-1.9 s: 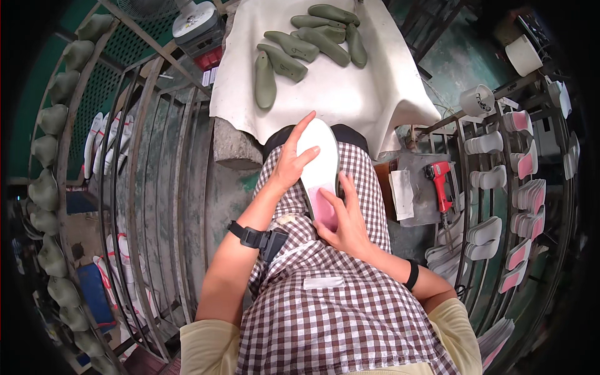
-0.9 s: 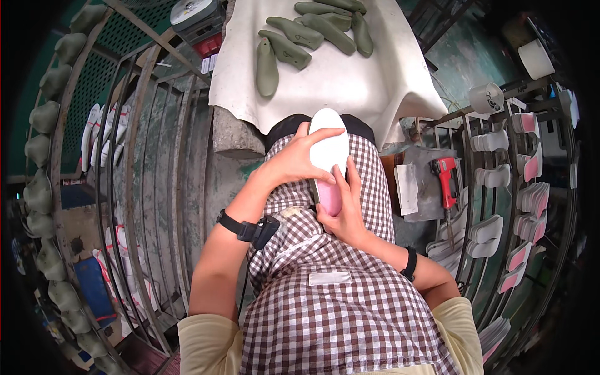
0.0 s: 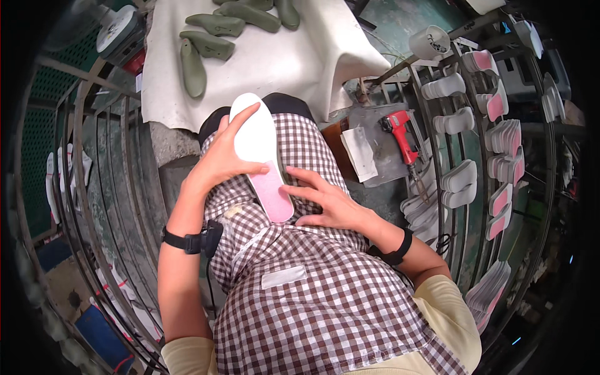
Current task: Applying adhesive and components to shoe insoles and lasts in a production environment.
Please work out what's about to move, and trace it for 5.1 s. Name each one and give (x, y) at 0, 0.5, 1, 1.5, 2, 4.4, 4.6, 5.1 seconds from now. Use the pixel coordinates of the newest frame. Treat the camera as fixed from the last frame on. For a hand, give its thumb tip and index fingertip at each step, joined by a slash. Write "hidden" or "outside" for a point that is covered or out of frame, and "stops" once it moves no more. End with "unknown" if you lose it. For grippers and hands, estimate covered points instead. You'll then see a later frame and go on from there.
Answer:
red pneumatic staple gun: (400, 135) (405, 123) (299, 137) (351, 160) (401, 138) stops
green shoe last: (209, 45) (209, 45) (209, 45) (209, 45) (209, 45) (262, 61) (244, 140) (265, 136)
white and pink insole: hidden hidden hidden hidden hidden (489, 59) (489, 59) (497, 78)
left hand: (263, 171)/(260, 104) (269, 169)/(261, 99) (272, 170)/(262, 98) (272, 157)/(259, 96) (273, 140)/(230, 97) (200, 73)/(200, 63) (204, 94)/(221, 87) (221, 92)/(223, 85)
right hand: (307, 210)/(295, 176) (403, 134)/(412, 120) (315, 152)/(303, 128) (360, 175)/(354, 157) (367, 127)/(379, 100) (319, 70)/(263, 79) (320, 127)/(308, 109) (473, 52)/(479, 61)

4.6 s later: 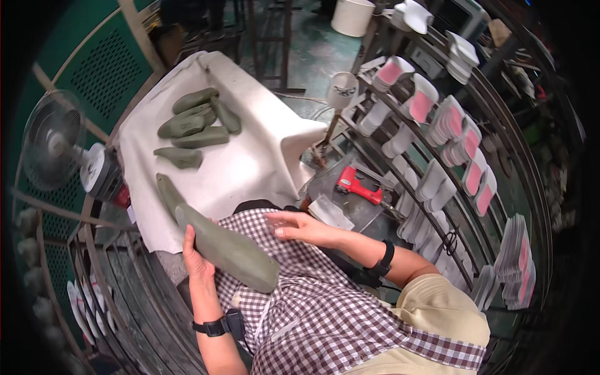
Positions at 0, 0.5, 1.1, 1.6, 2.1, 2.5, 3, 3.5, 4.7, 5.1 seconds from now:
green shoe last: (230, 251) (246, 241) (240, 254) (234, 255) (235, 252) (240, 249) (242, 247) (234, 247) (242, 248) (243, 248)
white and pink insole: hidden hidden (241, 237) (236, 242) (240, 249) (235, 251) (238, 248) (234, 245) (243, 245) (243, 246)
white and pink insole: (392, 71) (417, 73) (236, 239) (227, 247) (234, 238) (346, 107) (385, 83) stops
left hand: (188, 227)/(198, 215) (200, 220)/(200, 212) (194, 234)/(192, 208) (214, 238)/(193, 213) (223, 237)/(196, 207) (219, 243)/(213, 225) (227, 236)/(212, 213) (229, 239)/(211, 213) (249, 240)/(218, 207) (255, 260)/(221, 207)
right hand: (279, 220)/(267, 208) (387, 66)/(397, 69) (276, 268)/(253, 243) (266, 278)/(245, 250) (273, 273)/(252, 243) (339, 134)/(351, 106) (284, 194)/(276, 156) (261, 280)/(234, 251) (286, 287)/(266, 273) (287, 287)/(267, 272)

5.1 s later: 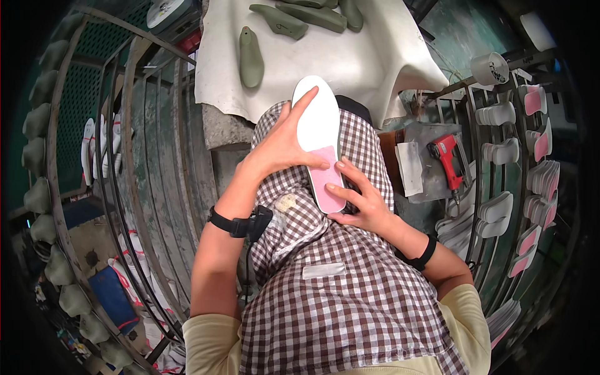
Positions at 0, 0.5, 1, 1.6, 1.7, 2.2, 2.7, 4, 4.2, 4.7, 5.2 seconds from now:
red pneumatic staple gun: (446, 159) (444, 148) (449, 129) (368, 121) (369, 120) (379, 202) (367, 209) hidden hidden hidden hidden
white and pink insole: (319, 143) (317, 144) (321, 145) (327, 146) (327, 147) (327, 147) (330, 151) hidden hidden hidden hidden
green shoe last: (314, 16) (314, 16) (314, 16) (314, 16) (314, 16) (314, 16) (314, 16) hidden hidden hidden (293, 2)
left hand: (324, 166)/(318, 88) (321, 168)/(309, 91) (326, 167)/(316, 89) (329, 166)/(328, 91) (329, 166)/(328, 93) (329, 164)/(326, 90) (331, 170)/(329, 95) (116, 249)/(81, 232) (167, 225)/(133, 204) (240, 187)/(221, 158) (308, 159)/(311, 135)
right hand: (335, 213)/(331, 187) (447, 159)/(460, 144) (437, 142)/(443, 137) (374, 142)/(372, 122) (373, 142)/(371, 121) (397, 206)/(383, 186) (385, 214)/(371, 195) unknown

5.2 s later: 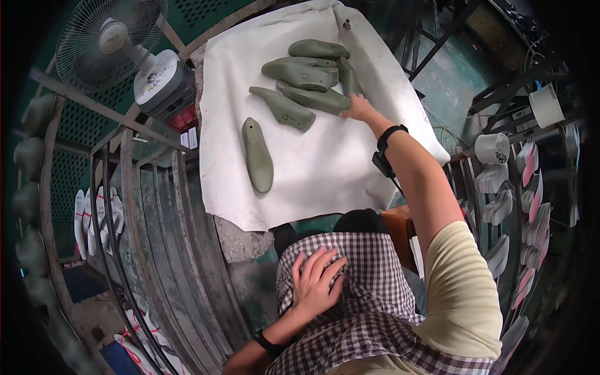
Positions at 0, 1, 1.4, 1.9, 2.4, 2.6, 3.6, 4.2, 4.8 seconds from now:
red pneumatic staple gun: hidden (462, 232) (462, 232) (462, 232) (462, 232) (462, 232) (457, 218) (458, 229) (415, 296)
green shoe last: (316, 98) (329, 253) (324, 258) (347, 254) (351, 258) (351, 260) (348, 255) (348, 257) (351, 260)
white and pink insole: hidden (547, 213) (525, 179) (442, 247) (371, 282) (370, 282) (373, 284) stops
left hand: (344, 278)/(347, 259) (351, 247)/(324, 205) (348, 253)/(322, 212) (363, 258)/(333, 216) (364, 259)/(369, 237) (364, 261)/(371, 243) (371, 288)/(373, 240) (372, 286)/(368, 229) (372, 288)/(369, 234)
right hand: (345, 113)/(353, 92) (517, 186)/(528, 171) (527, 177)/(536, 172) (435, 270)/(448, 244) (360, 294)/(364, 277) (360, 295)/(362, 280) (458, 228)/(469, 214) (449, 237)/(450, 229) (414, 297)/(412, 285)

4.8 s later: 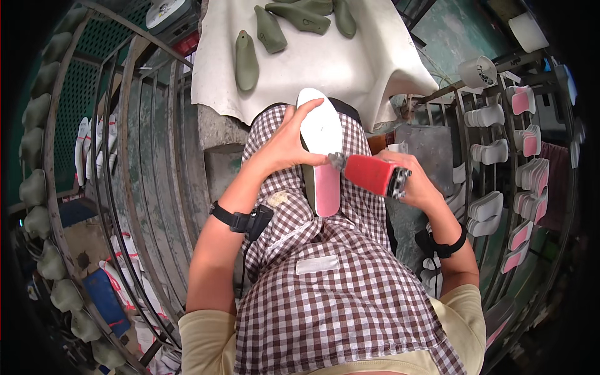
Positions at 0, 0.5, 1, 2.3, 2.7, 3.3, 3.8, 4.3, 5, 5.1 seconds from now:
red pneumatic staple gun: (372, 174) (433, 135) (425, 149) stops
green shoe last: (317, 155) (308, 145) (192, 84) hidden hidden hidden hidden hidden hidden hidden
white and pink insole: (322, 152) (310, 142) (137, 129) hidden hidden hidden hidden hidden hidden hidden
green shoe last: (270, 30) (270, 30) (270, 30) (258, 21) (259, 17) (319, 160) (330, 147) (323, 150) (311, 155) (303, 154)
white and pink insole: (529, 141) (529, 141) (529, 141) (529, 141) (529, 141) (529, 141) (529, 141) (531, 137) (329, 135) (318, 136)
left hand: (325, 162)/(322, 100) (308, 123)/(303, 93) (142, 99)/(112, 75) (295, 153)/(287, 122) (283, 130)/(268, 104) (313, 111)/(299, 96) (315, 89)/(314, 79) (283, 91)/(293, 82) (304, 107)/(288, 72) (311, 116)/(301, 78)
right hand: (375, 184)/(372, 165) (432, 150)/(437, 138) (362, 99)/(332, 94) (264, 50)/(284, 27) (299, 24)/(275, 37) (474, 86)/(488, 80) (520, 87)/(532, 97) (525, 122)/(532, 130) (332, 182)/(333, 145) (315, 183)/(320, 144)

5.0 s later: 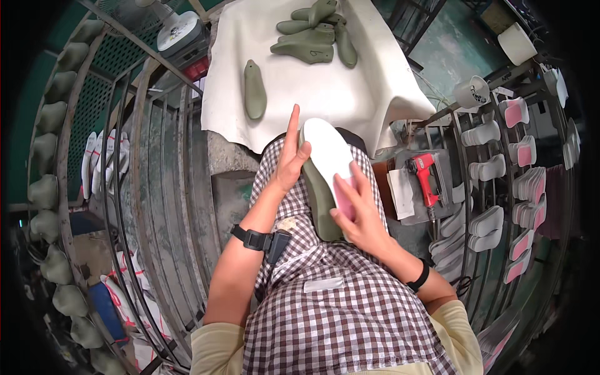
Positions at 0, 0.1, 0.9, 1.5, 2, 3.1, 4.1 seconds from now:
red pneumatic staple gun: (425, 177) (425, 177) (425, 177) (423, 172) (424, 153) (368, 179) (414, 164)
white and pink insole: (333, 169) (323, 169) (323, 173) (323, 179) (322, 180) (322, 181) (317, 184)
left hand: (310, 143)/(295, 108) (316, 151)/(307, 115) (325, 187)/(328, 147) (320, 188)/(327, 142) (320, 189)/(319, 130) (322, 187)/(319, 129) (317, 174)/(311, 133)
right hand: (336, 212)/(337, 177) (320, 213)/(325, 177) (317, 216)/(326, 180) (424, 181)/(435, 165) (414, 168)/(418, 161) (373, 191)/(369, 174) (418, 180)/(419, 163)

